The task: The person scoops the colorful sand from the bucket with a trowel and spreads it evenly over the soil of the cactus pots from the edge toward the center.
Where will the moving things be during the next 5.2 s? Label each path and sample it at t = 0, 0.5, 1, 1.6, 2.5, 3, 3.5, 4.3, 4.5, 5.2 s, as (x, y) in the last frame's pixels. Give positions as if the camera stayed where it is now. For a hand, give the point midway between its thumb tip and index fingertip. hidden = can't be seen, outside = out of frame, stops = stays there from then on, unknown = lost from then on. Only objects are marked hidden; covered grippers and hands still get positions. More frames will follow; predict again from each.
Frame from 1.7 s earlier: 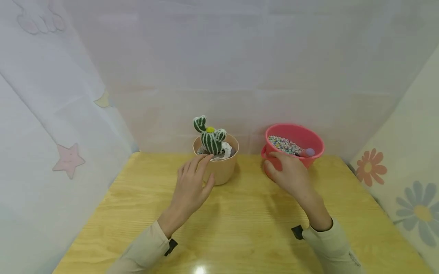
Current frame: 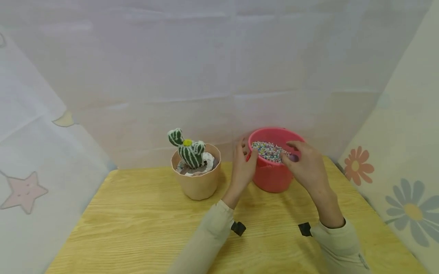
purple trowel with pink handle: (290, 157) (290, 158) (289, 159) (292, 156) (297, 150) (295, 151) (298, 160) (300, 160) (301, 158) hidden
right hand: (278, 150) (278, 155) (279, 157) (289, 151) (304, 139) (307, 140) (306, 154) (293, 164) (293, 160) unknown

